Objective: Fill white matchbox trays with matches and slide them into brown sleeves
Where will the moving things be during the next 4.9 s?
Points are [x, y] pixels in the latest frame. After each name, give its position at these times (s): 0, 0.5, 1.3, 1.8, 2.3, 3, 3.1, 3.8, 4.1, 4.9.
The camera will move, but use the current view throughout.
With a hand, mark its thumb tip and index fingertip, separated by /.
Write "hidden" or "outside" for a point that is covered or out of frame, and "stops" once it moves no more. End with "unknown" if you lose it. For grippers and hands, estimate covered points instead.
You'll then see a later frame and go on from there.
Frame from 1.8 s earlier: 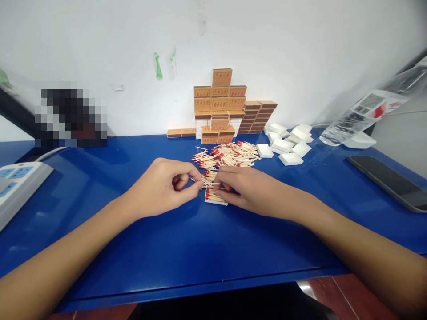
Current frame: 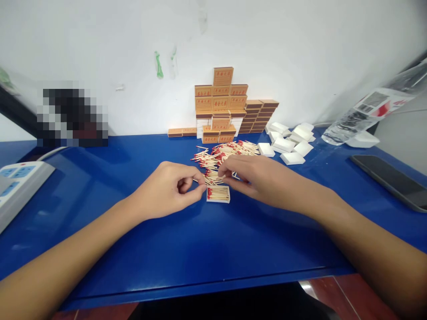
white matchbox tray: [218, 194] [218, 194] [217, 195] [217, 196] [218, 198] [219, 200] [219, 199] [218, 200] [217, 198] [218, 204]
left hand: [203, 189]/[204, 190] [210, 197]/[211, 194] [211, 203]/[204, 192] [210, 204]/[206, 194] [210, 205]/[206, 195] [212, 209]/[209, 197] [213, 208]/[210, 196] [210, 208]/[208, 198] [211, 206]/[207, 197] [211, 214]/[209, 205]
right hand: [227, 180]/[224, 183] [224, 180]/[224, 184] [224, 190]/[225, 193] [223, 192]/[225, 195] [218, 191]/[224, 193] [242, 154]/[245, 157] [250, 147]/[252, 150] [285, 147]/[286, 151] [263, 148]/[277, 154] [233, 177]/[242, 178]

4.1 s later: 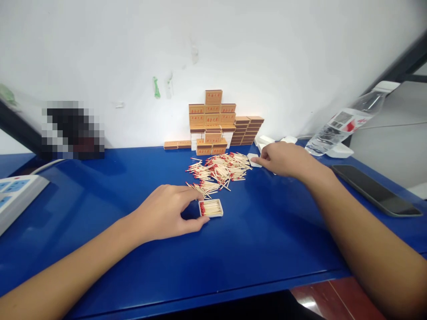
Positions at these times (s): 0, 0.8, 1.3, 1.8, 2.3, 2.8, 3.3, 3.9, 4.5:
left hand: [205, 216]/[202, 208] [206, 224]/[203, 215] [206, 224]/[203, 214] [205, 224]/[202, 213] stops
right hand: [253, 159]/[266, 165] [226, 188]/[235, 188] [229, 185]/[233, 189] [226, 185]/[230, 188] [227, 187]/[232, 188] [212, 212]/[216, 214] [217, 200]/[223, 203] [217, 202]/[224, 204] [215, 190]/[213, 193]

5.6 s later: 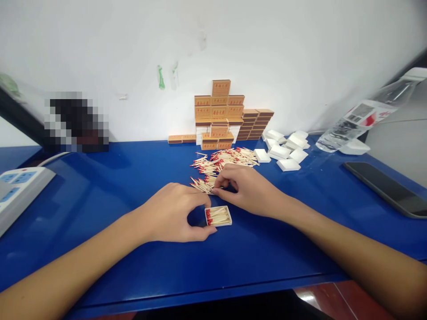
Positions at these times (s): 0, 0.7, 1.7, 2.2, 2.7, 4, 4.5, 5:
white matchbox tray: [218, 216] [225, 230] [219, 209] [218, 210] [219, 210] [216, 209] [217, 209] [209, 176]
brown matchbox sleeve: [266, 111] [266, 111] [266, 111] [266, 111] [266, 111] [266, 111] [266, 111] [276, 101]
left hand: [211, 227]/[206, 216] [216, 242]/[211, 228] [213, 218]/[206, 210] [213, 219]/[207, 210] [213, 219]/[207, 208] [213, 219]/[205, 210] [209, 221]/[207, 210] [204, 186]/[200, 175]
right hand: [217, 190]/[219, 193] [214, 193]/[218, 196] [228, 206]/[231, 209] [229, 208]/[231, 211] [224, 203]/[224, 206] [224, 212]/[222, 216] [275, 100]/[276, 115] [276, 90]/[285, 104]

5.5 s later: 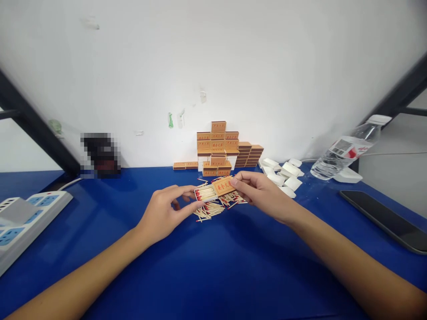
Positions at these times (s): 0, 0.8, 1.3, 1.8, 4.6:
brown matchbox sleeve: [223, 186] [217, 191] [210, 200] [188, 174] [191, 161]
left hand: [201, 202]/[200, 190] [203, 203]/[201, 186] [206, 212]/[204, 195] [186, 180]/[185, 168] [187, 179]/[183, 178]
right hand: [227, 180]/[234, 192] [224, 186]/[228, 197] [219, 196]/[214, 194] [224, 197]/[214, 192] unknown

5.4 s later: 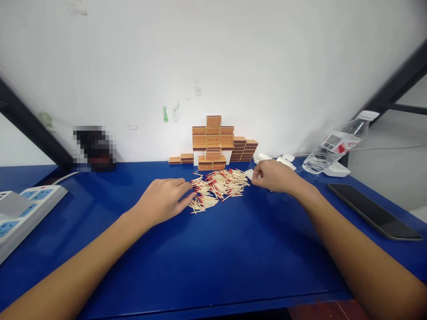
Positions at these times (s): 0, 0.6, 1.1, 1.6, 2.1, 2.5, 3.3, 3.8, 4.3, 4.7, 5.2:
white matchbox tray: [250, 175] [217, 223] [219, 221] [219, 221] [220, 221] [219, 221] [217, 214] stops
bunch of red-tipped matches: hidden hidden hidden hidden [238, 173] [240, 170] [221, 197] [217, 213] stops
left hand: [194, 193]/[188, 192] [216, 236]/[210, 211] [214, 234]/[207, 218] [213, 232]/[204, 219] [213, 231]/[205, 219] [212, 230]/[205, 218] [210, 221]/[209, 212] [210, 220]/[203, 214] stops
right hand: [258, 179]/[258, 182] [231, 222]/[229, 228] [233, 174]/[235, 175] [235, 175]/[236, 178] [237, 175]/[238, 178] [238, 173]/[241, 176] [220, 201]/[228, 208] [223, 213]/[220, 213] [224, 213]/[222, 216] [225, 215]/[227, 216] [217, 218]/[221, 218]

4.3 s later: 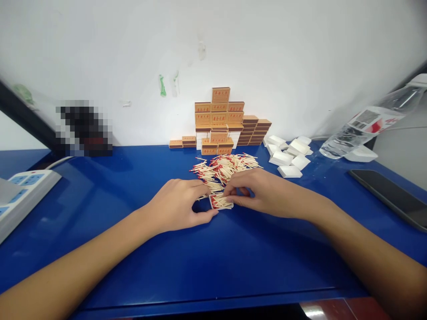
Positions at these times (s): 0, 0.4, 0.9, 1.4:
right hand: [230, 200]/[228, 203] [231, 203]/[234, 204] [223, 206]/[227, 206] [227, 198]/[230, 201]

